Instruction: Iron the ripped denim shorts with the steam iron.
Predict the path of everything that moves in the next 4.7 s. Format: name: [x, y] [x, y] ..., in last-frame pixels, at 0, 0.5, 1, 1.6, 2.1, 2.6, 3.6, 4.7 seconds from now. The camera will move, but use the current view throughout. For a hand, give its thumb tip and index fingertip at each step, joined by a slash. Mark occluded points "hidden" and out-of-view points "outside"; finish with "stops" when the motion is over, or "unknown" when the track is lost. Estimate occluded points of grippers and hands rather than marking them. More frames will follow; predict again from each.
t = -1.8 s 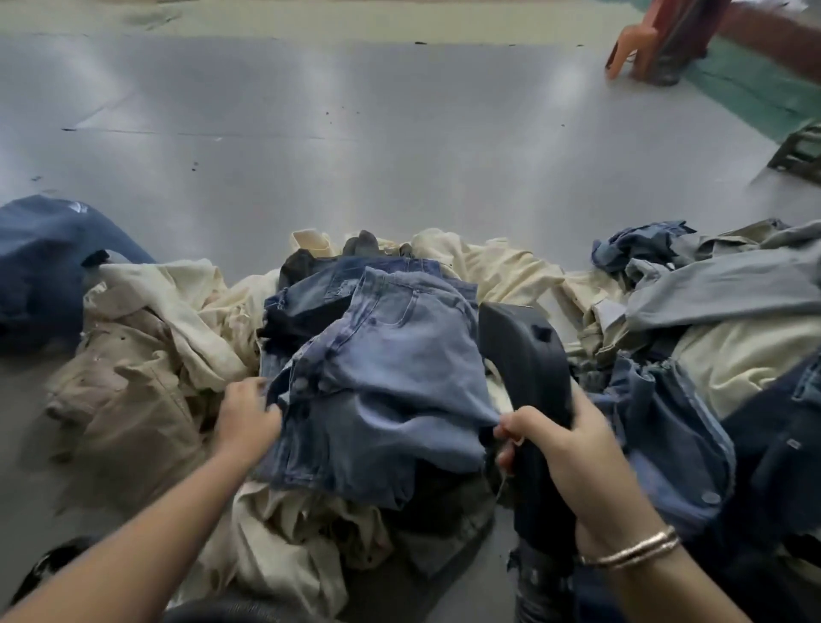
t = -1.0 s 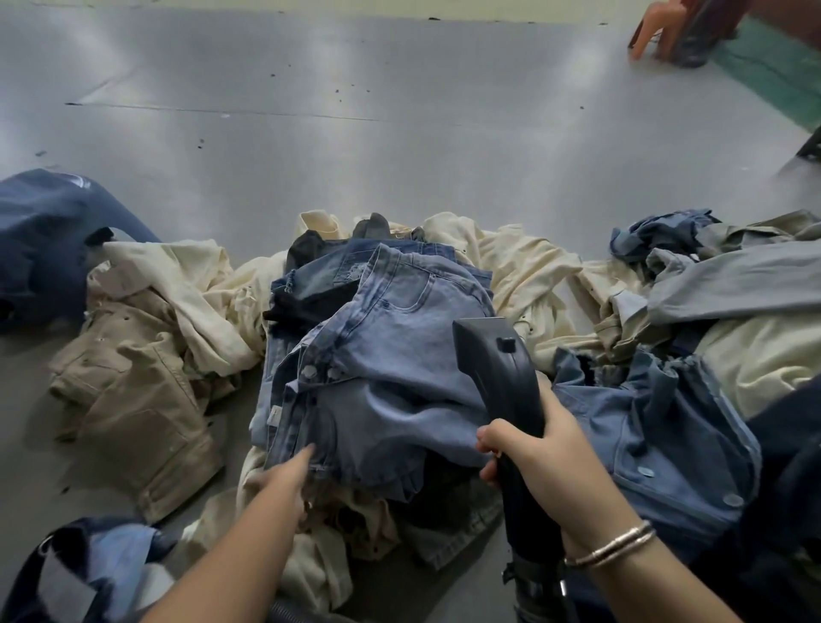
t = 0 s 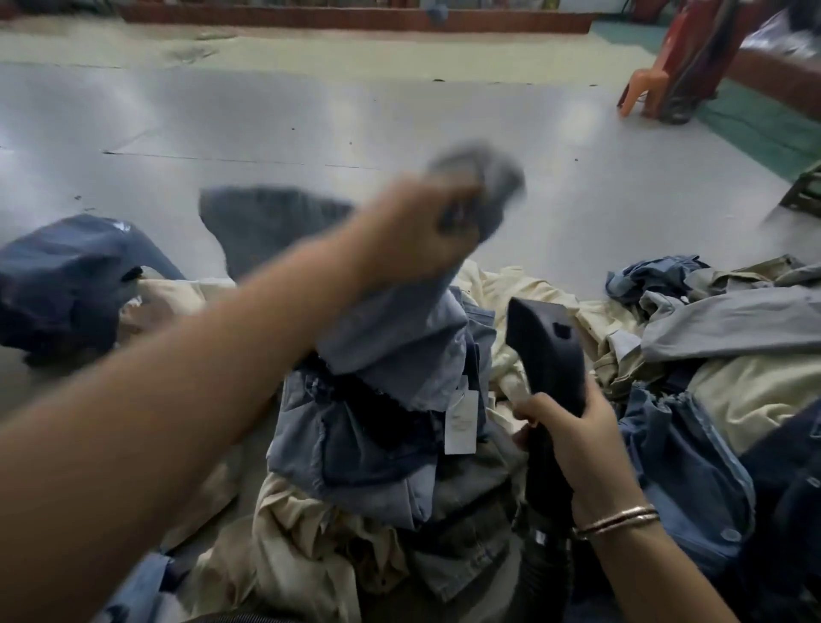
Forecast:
light blue denim shorts: [391, 302] [377, 362] [377, 352] [380, 350] [377, 358] [408, 373] [405, 376] [392, 432]
black handheld steam iron with hose: [554, 366] [492, 399] [485, 393] [499, 392] [493, 388] [463, 381] [518, 351] [473, 406]
left hand: [468, 254]/[462, 248] [404, 415]/[393, 396] [400, 375]/[394, 356] [421, 387]/[399, 375] [424, 395]/[415, 379] [434, 423]/[446, 415] [348, 362]/[385, 364] [351, 379]/[394, 379]
right hand: [514, 405]/[525, 380] [472, 435]/[469, 395] [465, 433]/[464, 388] [477, 428]/[479, 400] [470, 426]/[472, 392] [435, 423]/[459, 349] [489, 387]/[497, 367] [470, 476]/[466, 450]

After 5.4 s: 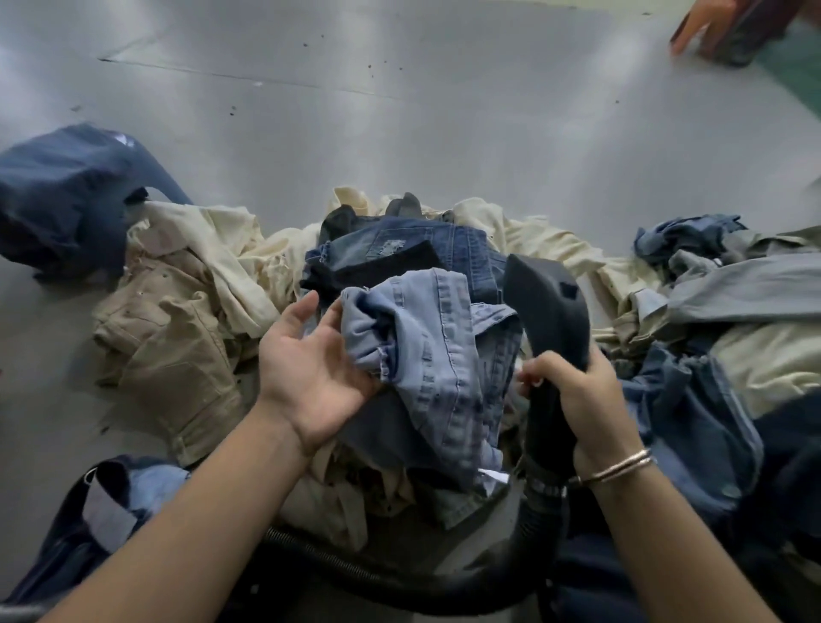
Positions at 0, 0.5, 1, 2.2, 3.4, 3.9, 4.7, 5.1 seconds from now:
light blue denim shorts: [423, 366] [394, 371] [384, 368] [408, 376] [421, 397] [424, 412] [369, 377] [397, 327]
black handheld steam iron with hose: [554, 324] [518, 350] [565, 338] [537, 342] [535, 336] [534, 327] [473, 378] [544, 324]
left hand: [326, 292]/[368, 288] [430, 407]/[403, 350] [452, 389]/[410, 355] [379, 352]/[397, 301] [391, 335]/[344, 322] [387, 336]/[412, 334] [310, 273]/[355, 277] [381, 144]/[392, 116]
right hand: [517, 368]/[529, 357] [497, 377]/[499, 361] [534, 368]/[540, 348] [512, 364]/[518, 345] [506, 366]/[511, 336] [503, 366]/[510, 329] [452, 412]/[468, 362] [505, 361]/[518, 320]

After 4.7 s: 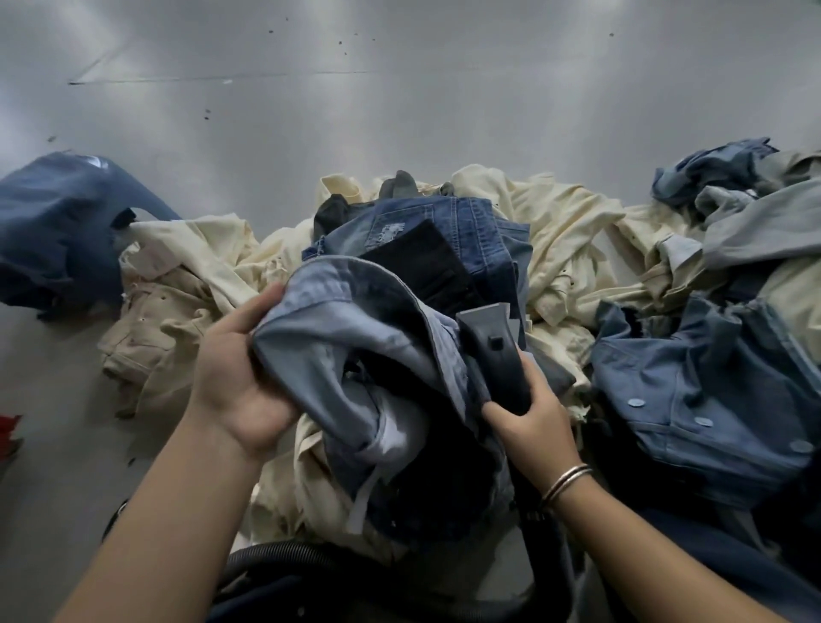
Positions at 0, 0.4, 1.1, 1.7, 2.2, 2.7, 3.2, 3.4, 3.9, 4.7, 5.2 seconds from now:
light blue denim shorts: [385, 385] [408, 322] [406, 348] [380, 368] [397, 371] [379, 364] [363, 433] [386, 434] [386, 446] [387, 428] [404, 464]
black handheld steam iron with hose: [500, 366] [582, 299] [478, 321] [495, 275] [516, 408] [575, 297] [465, 380] [486, 323] [476, 396] [591, 337] [482, 403]
left hand: [295, 280]/[350, 275] [357, 114]/[366, 78] [395, 405]/[411, 395] [293, 344]/[331, 307] [352, 293]/[391, 295] [310, 316]/[375, 318] [300, 405]/[367, 377] [314, 344]/[386, 348] [335, 363]/[401, 362] [268, 367]/[355, 320] [359, 394]/[424, 386]
right hand: [482, 407]/[493, 349] [540, 348]/[550, 299] [460, 380]/[458, 302] [460, 349]/[474, 274] [495, 497]/[501, 361] [585, 395]/[558, 324] [472, 436]/[439, 372] [487, 390]/[472, 335] [493, 446]/[442, 379] [595, 404]/[603, 389] [503, 454]/[442, 371]

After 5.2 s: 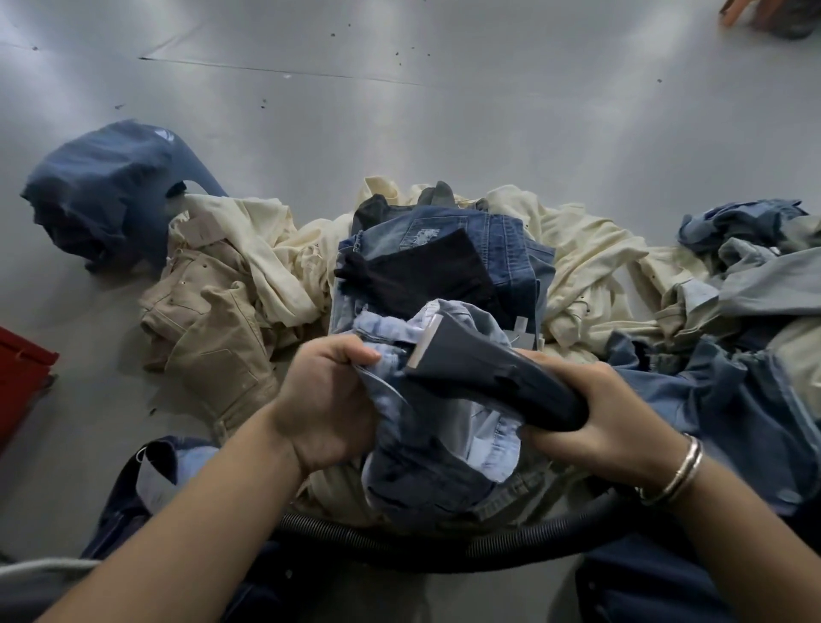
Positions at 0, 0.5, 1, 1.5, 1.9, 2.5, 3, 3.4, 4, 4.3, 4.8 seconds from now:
light blue denim shorts: [430, 424] [416, 423] [435, 444] [433, 438] [448, 441] [438, 436] [433, 427] [423, 419] [432, 436] [430, 336] [438, 301]
black handheld steam iron with hose: [503, 383] [532, 395] [484, 389] [512, 404] [514, 340] [529, 403] [569, 339] [537, 422] [498, 317] [616, 341] [619, 348]
left hand: [401, 360]/[454, 364] [368, 336]/[431, 344] [414, 369]/[464, 380] [387, 327]/[456, 358] [405, 350]/[451, 358] [387, 389]/[445, 388] [396, 364]/[426, 369] [384, 370]/[417, 378] [390, 372]/[421, 380] [381, 227]/[429, 208] [386, 314]/[382, 299]
right hand: [514, 430]/[474, 350] [542, 450]/[500, 373] [500, 438]/[455, 352] [530, 457]/[483, 378] [519, 413]/[508, 360] [539, 454]/[506, 389] [559, 401]/[572, 375] [547, 478]/[518, 427] [495, 380]/[495, 343] [594, 400]/[612, 375] [599, 395]/[615, 384]

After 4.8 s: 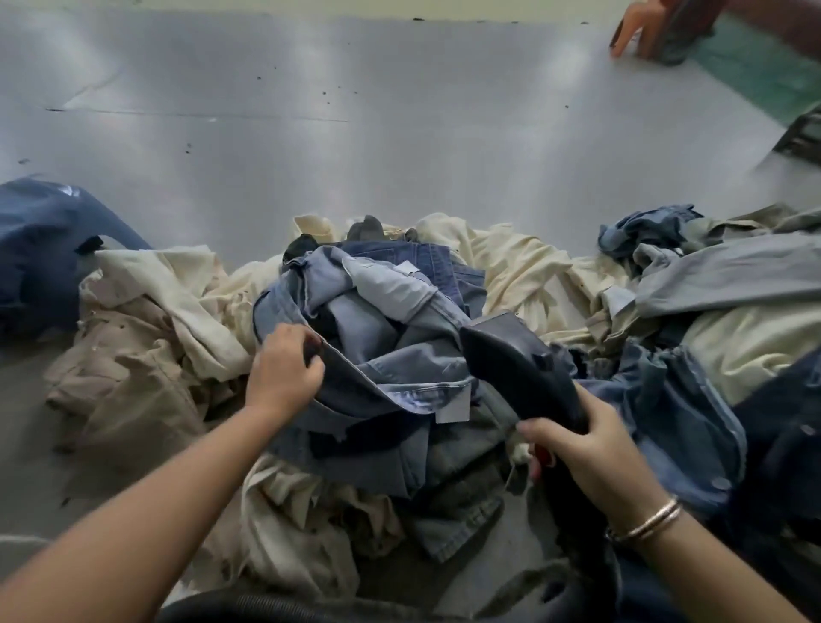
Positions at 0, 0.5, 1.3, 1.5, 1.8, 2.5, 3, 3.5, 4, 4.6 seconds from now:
light blue denim shorts: [366, 340] [343, 371] [390, 352] [412, 382] [431, 392] [408, 449] [407, 423] [439, 424] [362, 474] [388, 438]
black handheld steam iron with hose: [529, 375] [489, 393] [522, 330] [528, 300] [565, 273] [571, 296] [526, 310] [597, 301] [548, 317] [605, 263]
left hand: [311, 361]/[306, 345] [336, 480]/[349, 457] [350, 313]/[363, 318] [396, 334]/[400, 346] [396, 356]/[394, 366] [358, 339]/[399, 341] [339, 372]/[382, 352] [403, 392]/[415, 378] [326, 308]/[376, 320] [315, 324]/[292, 322]
right hand: [517, 424]/[528, 412] [477, 432]/[478, 411] [499, 394]/[491, 374] [492, 362]/[486, 357] [533, 335]/[546, 328] [543, 364]/[538, 351] [503, 383]/[505, 376] [575, 403]/[554, 384] [524, 409]/[522, 385] [578, 337]/[568, 353]

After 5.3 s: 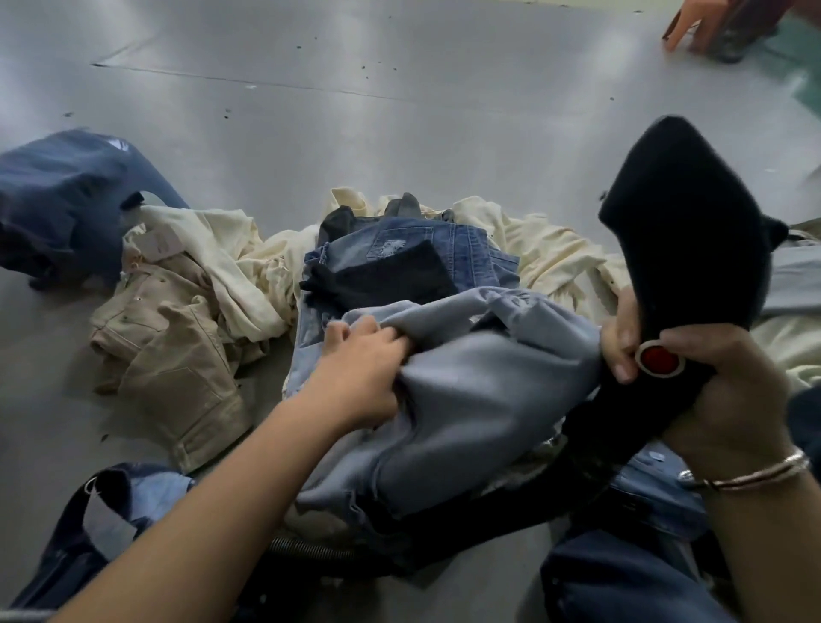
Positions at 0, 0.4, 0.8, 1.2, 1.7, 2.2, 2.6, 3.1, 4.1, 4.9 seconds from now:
light blue denim shorts: [455, 411] [428, 412] [449, 432] [465, 425] [469, 418] [479, 427] [454, 437] [440, 432] [426, 405] [386, 420]
black handheld steam iron with hose: [693, 244] [621, 281] [595, 287] [676, 271] [642, 259] [636, 264] [622, 257] [580, 245] [477, 449] [549, 363]
left hand: [394, 376]/[414, 344] [436, 374]/[435, 355] [402, 341]/[407, 311] [412, 308]/[411, 329] [461, 404]/[434, 438] [449, 333]/[458, 356] [414, 304]/[445, 342] [449, 350]/[461, 378] [367, 323]/[434, 337] [327, 334]/[393, 340]
right hand: [650, 342]/[637, 336] [595, 390]/[578, 376] [565, 374]/[556, 355] [640, 357]/[627, 342] [596, 353]/[586, 338] [593, 357]/[584, 322] [573, 339]/[575, 313] [545, 313]/[545, 298] [485, 509]/[460, 445] [529, 427]/[535, 390]

